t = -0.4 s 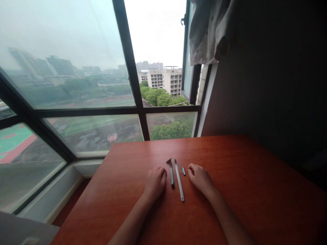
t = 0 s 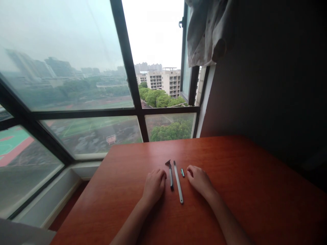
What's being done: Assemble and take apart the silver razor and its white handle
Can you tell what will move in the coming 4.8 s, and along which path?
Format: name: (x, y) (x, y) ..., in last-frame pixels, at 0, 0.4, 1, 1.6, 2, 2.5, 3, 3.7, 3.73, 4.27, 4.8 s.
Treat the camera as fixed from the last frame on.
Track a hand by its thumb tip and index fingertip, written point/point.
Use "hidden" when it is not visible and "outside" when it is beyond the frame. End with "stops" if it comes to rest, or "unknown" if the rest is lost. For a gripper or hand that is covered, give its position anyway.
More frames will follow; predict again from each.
silver razor handle with dark grip: (171, 176) (171, 176) (169, 172) (166, 172) (163, 172) (169, 177) (169, 177) (170, 176) stops
razor blade cartridge: (168, 162) (168, 162) (167, 161) (171, 157) (168, 162) (176, 171) (177, 173) stops
left hand: (163, 175)/(166, 179) (169, 174)/(167, 176) (170, 169)/(168, 172) (169, 168)/(169, 171) (162, 166)/(166, 175) (168, 170)/(168, 186) (169, 171)/(167, 186) (170, 171)/(166, 186) stops
right hand: (190, 171)/(188, 174) (189, 171)/(187, 174) (190, 172)/(188, 174) (190, 172)/(187, 174) (190, 172)/(187, 174) (177, 177)/(174, 169) (177, 179)/(174, 169) stops

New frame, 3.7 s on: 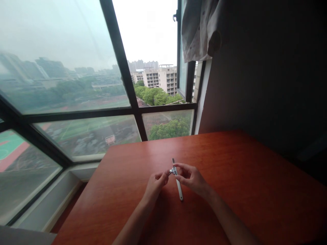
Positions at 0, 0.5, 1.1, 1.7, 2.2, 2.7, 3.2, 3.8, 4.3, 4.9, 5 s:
silver razor handle with dark grip: (169, 174) (170, 173) (171, 174) (170, 175) (170, 174) (169, 172) (165, 170) (166, 169) (167, 168) (165, 168) (164, 167)
white toothbrush: (178, 182) (178, 182) (178, 182) (178, 182) (178, 182) (178, 182) (178, 182) (178, 182) (177, 179) (182, 168) (181, 168)
razor blade cartridge: (176, 171) (176, 170) (176, 172) (176, 172) (176, 172) (180, 168) (211, 167) (215, 167) (219, 168) stops
left hand: (169, 170)/(165, 184) (169, 170)/(165, 184) (171, 171)/(166, 185) (170, 171)/(167, 186) (170, 171)/(167, 186) (168, 169)/(166, 185) (166, 167)/(167, 181) (165, 167)/(168, 178) (167, 169)/(170, 176) (164, 167)/(169, 171) (164, 167)/(168, 170)
right hand: (176, 177)/(173, 167) (176, 177)/(172, 167) (177, 179)/(173, 167) (177, 179)/(174, 167) (177, 179)/(174, 167) (181, 174)/(178, 163) (214, 170)/(208, 167) (212, 167)/(207, 160) (177, 184)/(176, 177) (186, 171)/(181, 173) (186, 170)/(180, 171)

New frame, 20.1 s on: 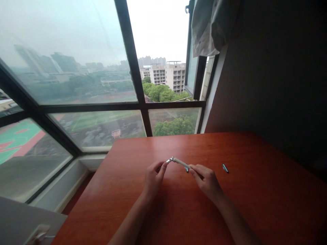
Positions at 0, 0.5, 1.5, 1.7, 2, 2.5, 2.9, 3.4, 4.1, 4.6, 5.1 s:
right hand: (192, 170)/(187, 169) (192, 169)/(187, 168) (189, 169)/(184, 174) (189, 169)/(183, 174) stops

